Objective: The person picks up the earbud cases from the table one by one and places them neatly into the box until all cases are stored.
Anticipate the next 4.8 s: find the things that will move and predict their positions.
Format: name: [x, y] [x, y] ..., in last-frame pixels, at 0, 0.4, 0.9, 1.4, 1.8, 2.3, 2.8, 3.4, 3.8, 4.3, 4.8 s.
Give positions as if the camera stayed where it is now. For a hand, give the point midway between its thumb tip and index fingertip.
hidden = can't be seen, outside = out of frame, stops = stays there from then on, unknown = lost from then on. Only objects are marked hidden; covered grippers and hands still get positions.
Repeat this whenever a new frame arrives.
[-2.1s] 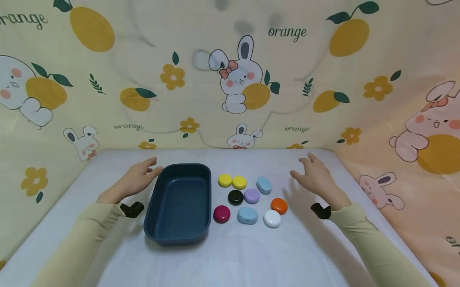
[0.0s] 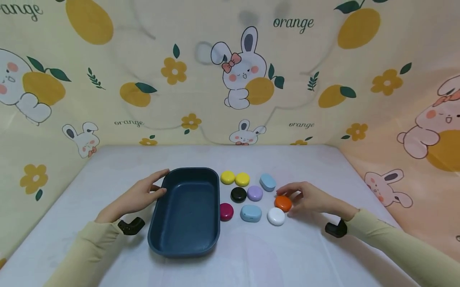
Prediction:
orange earbud case: [283, 203] [283, 203] [272, 184] [229, 187] [200, 187] [196, 186] [192, 197] [200, 194] stops
right hand: [286, 202] [287, 204] [274, 185] [231, 187] [205, 189] [200, 187] [201, 187] [239, 175] [263, 177] [275, 194] [277, 202]

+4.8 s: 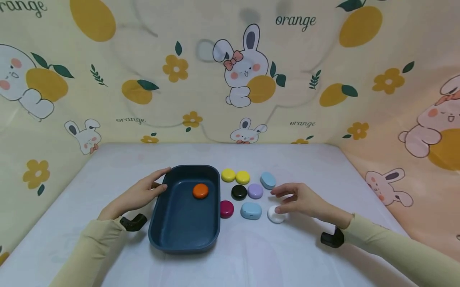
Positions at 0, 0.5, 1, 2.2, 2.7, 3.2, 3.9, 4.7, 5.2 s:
white earbud case: [276, 214] [276, 214] [276, 214] [275, 215] [269, 209] [249, 200] [218, 197] [200, 202] [195, 211]
right hand: [278, 200] [278, 207] [279, 211] [277, 215] [271, 210] [251, 201] [222, 197] [202, 202] [201, 199]

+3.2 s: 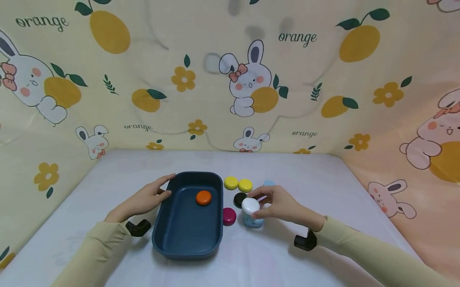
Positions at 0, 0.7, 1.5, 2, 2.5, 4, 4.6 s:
white earbud case: [251, 206] [222, 202] [203, 207] [198, 217] stops
right hand: [253, 207] [225, 203] [206, 207] [204, 204] [229, 191] [261, 215] [258, 219]

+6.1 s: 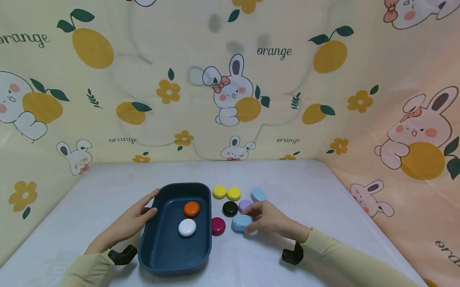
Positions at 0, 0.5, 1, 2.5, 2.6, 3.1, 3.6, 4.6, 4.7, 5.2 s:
light blue earbud case: [242, 222] [237, 213] [228, 204] [179, 244] [175, 256] stops
right hand: [247, 222] [243, 215] [233, 204] [189, 220] [192, 215] [234, 195] [264, 190] [258, 193] stops

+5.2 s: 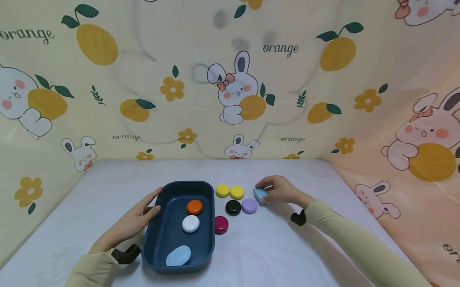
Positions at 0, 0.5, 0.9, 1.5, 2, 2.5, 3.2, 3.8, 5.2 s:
light blue earbud case: [261, 195] [261, 195] [261, 194] [261, 191] [247, 190] [220, 195] [194, 217] [182, 239] [182, 239]
right hand: [262, 194] [262, 194] [262, 193] [262, 190] [250, 188] [225, 192] [196, 213] [211, 201] [261, 194]

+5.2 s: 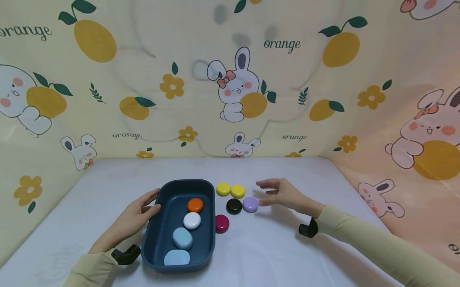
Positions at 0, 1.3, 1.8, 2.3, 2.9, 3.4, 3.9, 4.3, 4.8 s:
purple earbud case: [250, 205] [250, 204] [251, 205] [252, 203] [246, 195] [222, 205] [205, 222] [200, 235] [201, 240]
right hand: [262, 193] [255, 203] [255, 203] [257, 202] [250, 195] [227, 205] [210, 221] [211, 221] [222, 213]

